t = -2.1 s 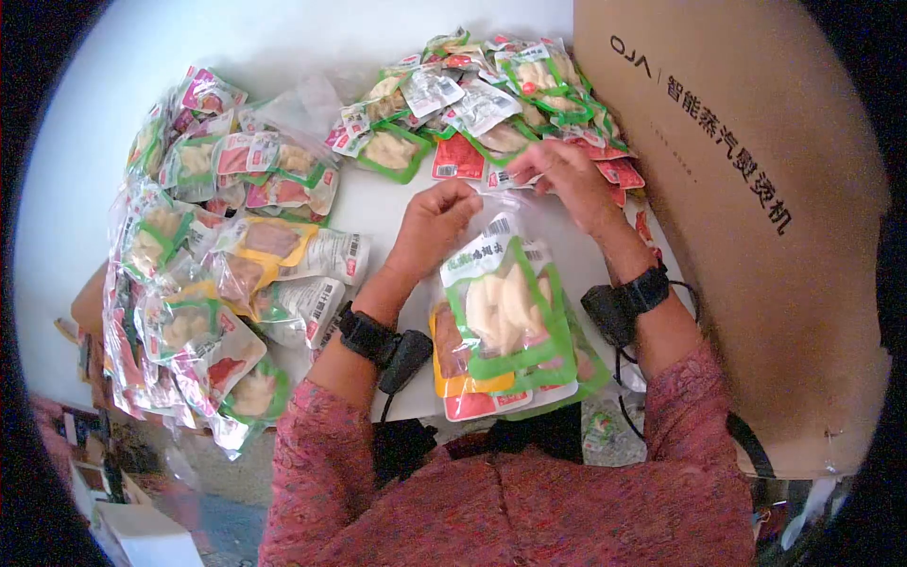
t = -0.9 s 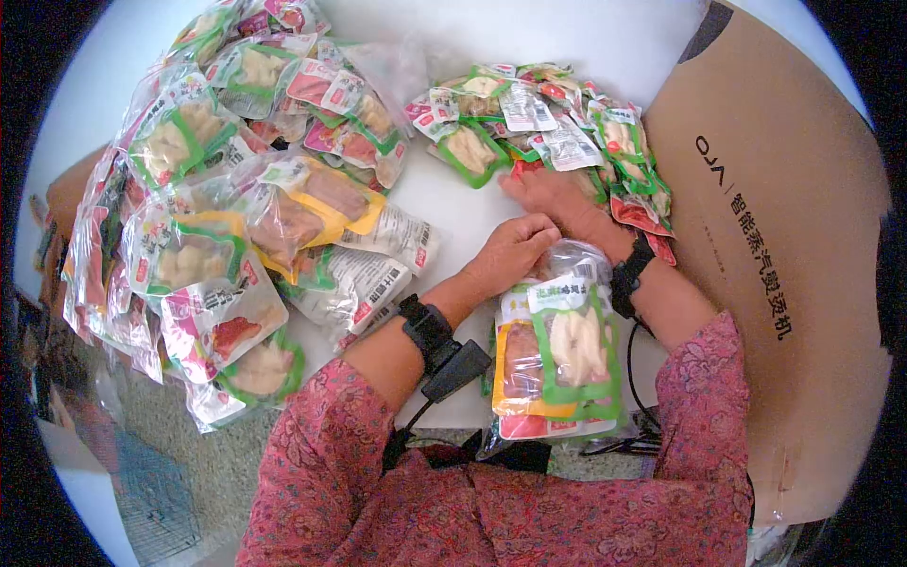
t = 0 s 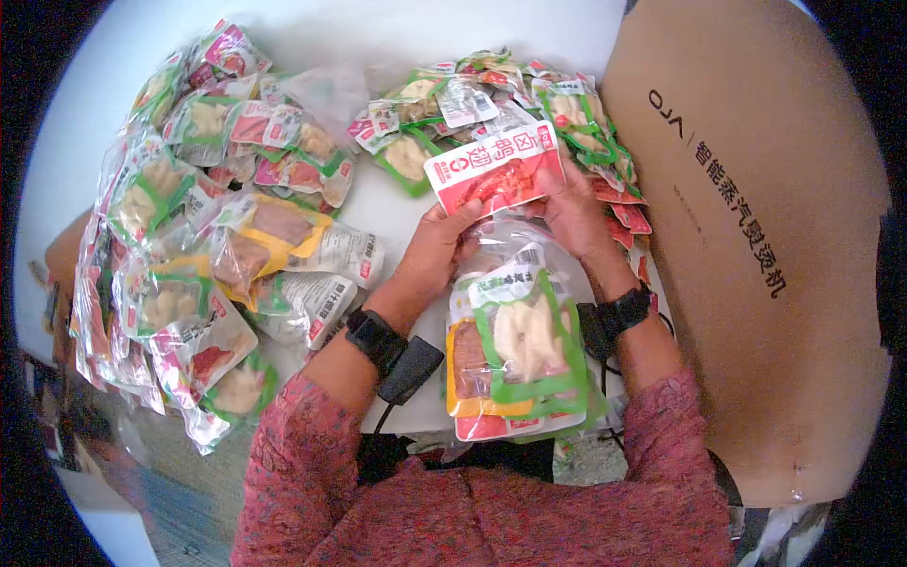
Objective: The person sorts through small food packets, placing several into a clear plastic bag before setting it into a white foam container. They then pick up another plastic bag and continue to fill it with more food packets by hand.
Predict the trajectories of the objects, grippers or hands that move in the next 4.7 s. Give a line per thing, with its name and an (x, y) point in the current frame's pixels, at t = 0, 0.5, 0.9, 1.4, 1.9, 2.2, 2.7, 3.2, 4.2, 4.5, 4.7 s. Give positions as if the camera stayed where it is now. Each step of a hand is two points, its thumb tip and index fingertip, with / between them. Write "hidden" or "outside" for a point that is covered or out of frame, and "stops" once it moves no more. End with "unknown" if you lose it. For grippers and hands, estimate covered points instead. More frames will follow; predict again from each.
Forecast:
red and white food packet: (495, 170) (492, 182) (494, 193) (497, 192) (496, 194) (484, 175) (493, 175) (513, 172) (464, 328) (465, 349) (457, 345)
left hand: (479, 199)/(484, 200) (472, 193)/(487, 205) (468, 196)/(487, 203) (487, 211)/(489, 204) (472, 200)/(488, 201) (449, 185)/(477, 192) (486, 217)/(488, 208) (489, 217)/(491, 224) (499, 203)/(496, 204) (494, 202)/(491, 208) (494, 212)/(486, 218)
right hand: (543, 170)/(530, 156) (548, 173)/(532, 162) (542, 178)/(526, 171) (551, 168)/(528, 169) (553, 166)/(529, 161) (551, 171)/(533, 167) (554, 169)/(539, 167) (571, 163)/(566, 148) (516, 224)/(494, 231) (528, 204)/(499, 248) (520, 214)/(500, 236)

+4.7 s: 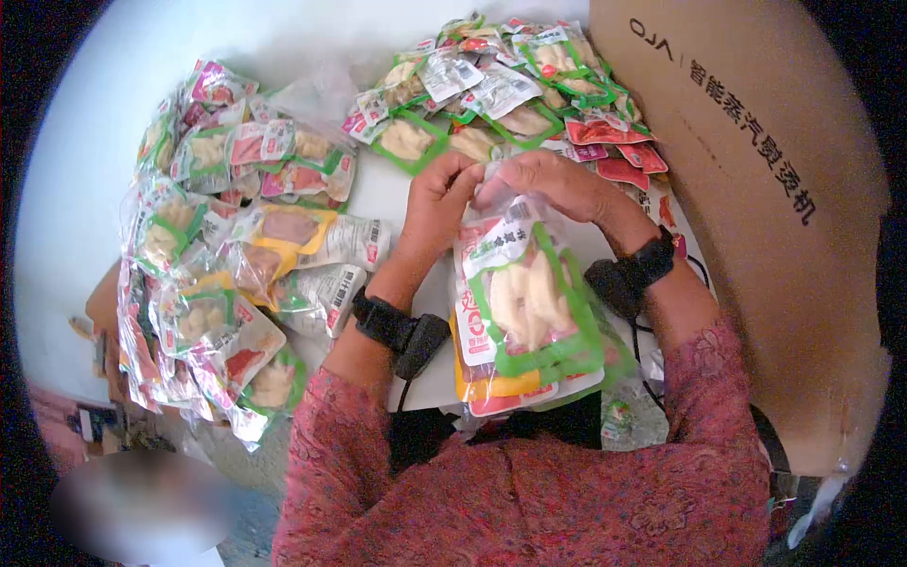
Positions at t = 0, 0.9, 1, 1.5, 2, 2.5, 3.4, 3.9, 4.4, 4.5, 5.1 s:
clear zip bag full of food packets: (527, 298) (502, 303) (505, 305) (533, 301) (511, 292) (481, 327) (387, 476) (352, 487) (510, 255) (421, 370) (319, 470)
red and white food packet: (476, 315) (453, 315) (456, 322) (506, 337) (506, 353) (420, 359) (345, 493) (317, 541) (488, 299) (383, 431) (280, 520)
white foam box: hidden hidden hidden hidden hidden hidden outside outside outside outside (300, 524)
left hand: (483, 175)/(478, 182) (456, 207)/(448, 205) (459, 213)/(452, 207) (507, 202)/(502, 156) (560, 125)/(569, 111) (409, 291)/(379, 242) (423, 286)/(406, 280) (292, 562)/(278, 562) outside outside (350, 458)/(337, 466)
right hand: (507, 171)/(496, 198) (505, 190)/(486, 171) (504, 187)/(484, 168) (543, 153)/(501, 142) (577, 151)/(533, 128) (528, 258)/(510, 232) outside/(149, 530) (221, 514)/(210, 457) (470, 219)/(444, 167) (298, 399)/(278, 340) (176, 460)/(182, 418)

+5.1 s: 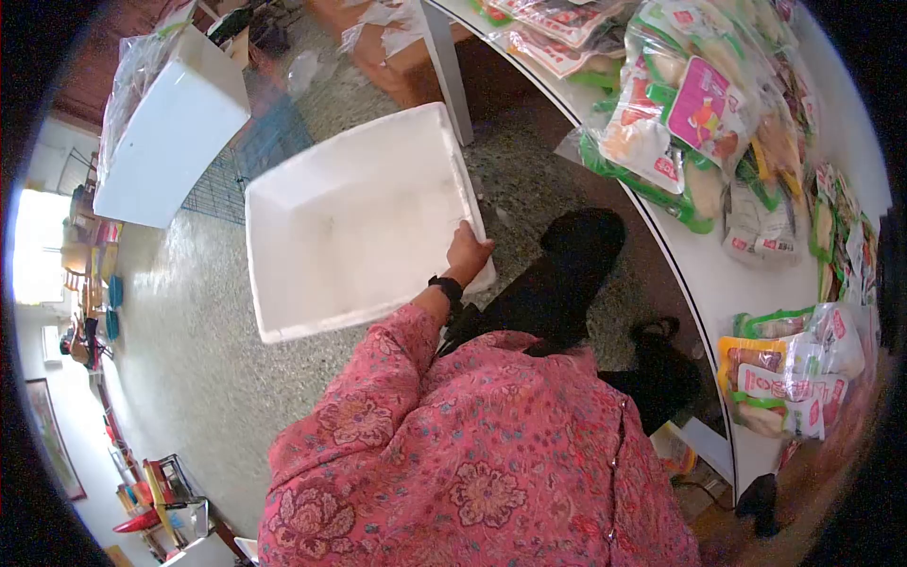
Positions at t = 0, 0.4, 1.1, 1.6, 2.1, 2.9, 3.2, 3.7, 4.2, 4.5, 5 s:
clear zip bag full of food packets: (794, 371) (793, 373) (749, 465) (375, 216) (377, 188) (417, 243) (421, 241) hidden hidden hidden hidden
white foam box: (366, 224) (377, 175) stops
left hand: (489, 241)/(465, 228) (447, 244)/(427, 235) (791, 477)/(826, 423) (327, 146)/(314, 145) (353, 175)/(355, 177) (398, 238)/(395, 241) (402, 239)/(398, 238) (533, 270)/(537, 267) (801, 406)/(786, 412) (833, 356)/(824, 369) (837, 302)/(829, 345)
right hand: (859, 242)/(855, 227) (853, 399)/(864, 378) (793, 493)/(818, 469) (657, 452)/(659, 427) (645, 388)/(641, 370) (630, 360)/(626, 343) (632, 363)/(630, 345) (668, 412)/(664, 390) (784, 406)/(783, 396) (836, 368)/(839, 354) (842, 187)/(840, 177)

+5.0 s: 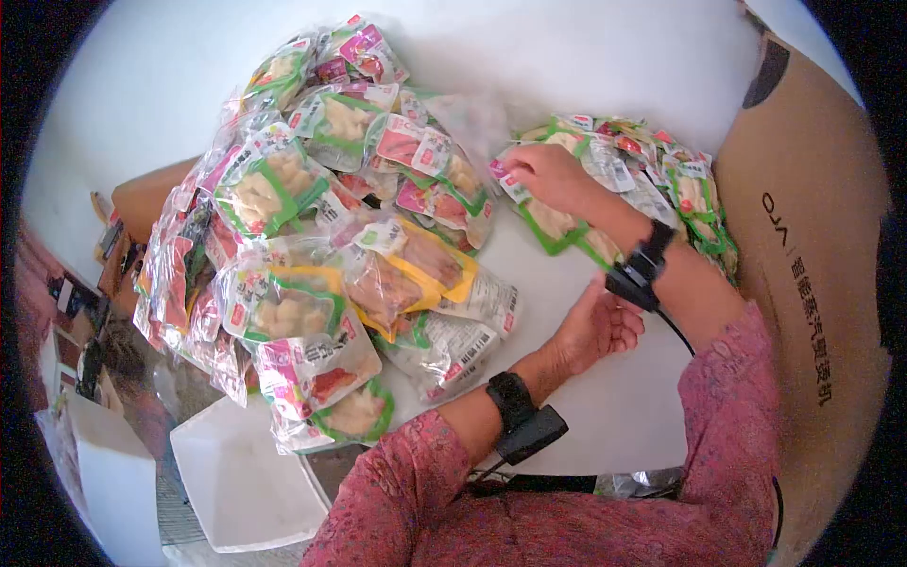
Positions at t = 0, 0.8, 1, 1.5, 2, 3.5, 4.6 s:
clear zip bag with red seal: hidden (601, 67) (639, 217) (661, 305) (701, 336) (569, 518) (565, 504)
left hand: (606, 278)/(638, 316) (606, 278)/(637, 307) (582, 258)/(628, 274) (529, 261)/(612, 255) (564, 337)/(575, 342) (606, 481)/(608, 474) (606, 480)/(602, 470)
right hand: (518, 174)/(511, 164) (648, 50)/(641, 56) (710, 164)/(698, 175) (745, 282)/(741, 288) (799, 307)/(789, 311) (619, 507)/(627, 494) (617, 486)/(617, 483)

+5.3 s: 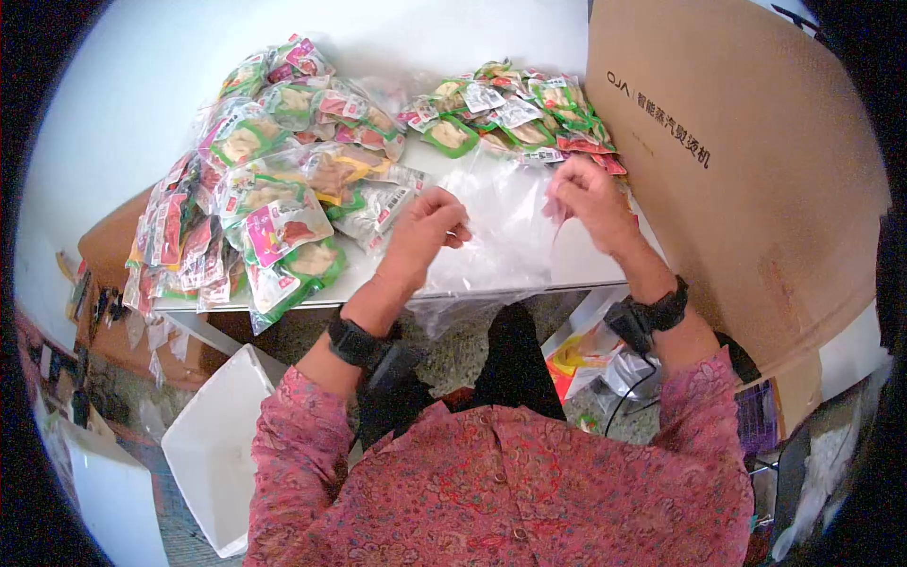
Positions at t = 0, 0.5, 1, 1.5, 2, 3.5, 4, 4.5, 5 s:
clear zip bag with red seal: (489, 241) (492, 228) (566, 330) (524, 306) (530, 225) (506, 234) (502, 221) (512, 227) (509, 229)
white and pink food packet: (619, 205) (619, 205) (619, 205) (619, 205) (613, 203) (504, 138) (480, 141) (524, 139) (522, 138)
left hand: (461, 207)/(461, 213) (472, 224)/(499, 206) (484, 353)/(502, 361) (561, 224)/(570, 217) (522, 149)/(519, 148) (506, 162)/(507, 149) (484, 137)/(487, 148) (513, 156)/(520, 167) (511, 159)/(518, 170)
right hand: (553, 184)/(556, 189) (554, 186)/(557, 177) (662, 311)/(666, 293) (545, 243)/(540, 233) (629, 211)/(627, 199) (523, 131)/(513, 133) (522, 137)/(513, 139) (557, 111)/(553, 115) (557, 110)/(552, 116)

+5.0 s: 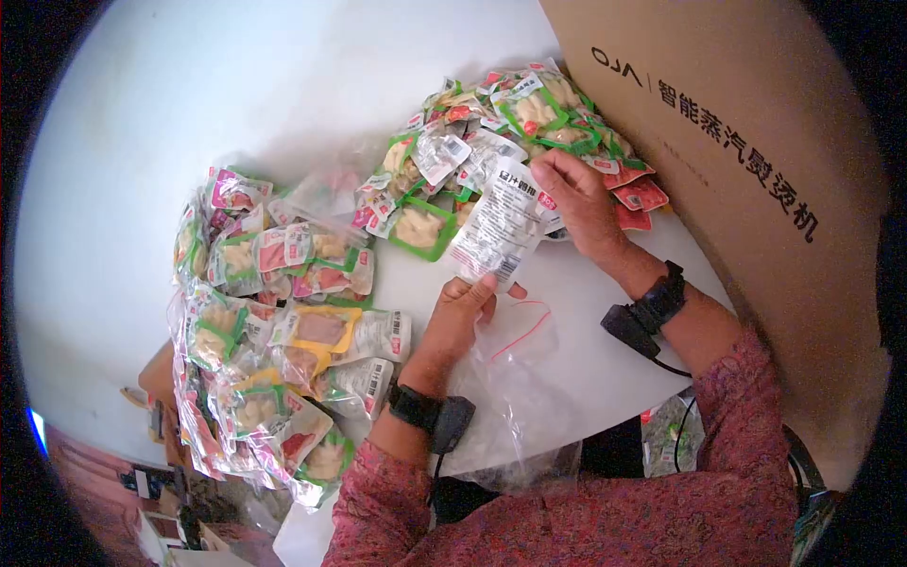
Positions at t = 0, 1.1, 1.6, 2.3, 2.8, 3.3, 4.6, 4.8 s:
clear zip bag with red seal: (517, 390) (523, 394) (521, 395) (517, 370) (534, 359) (533, 364) (525, 381) (521, 386)
white and pink food packet: (503, 224) (494, 220) (489, 221) (487, 239) (519, 208) (515, 224) (516, 383) (514, 386)
left hand: (494, 276)/(511, 284) (499, 279)/(510, 273) (491, 282)/(500, 263) (459, 268)/(461, 238) (492, 282)/(490, 258) (484, 272)/(485, 267) (497, 276)/(506, 283) (483, 268)/(500, 277)
right hand: (536, 171)/(533, 177) (524, 204)/(521, 174) (522, 201)/(519, 182) (536, 179)/(508, 174) (548, 165)/(538, 141) (536, 178)/(522, 156) (564, 213)/(542, 200) (556, 200)/(544, 191)

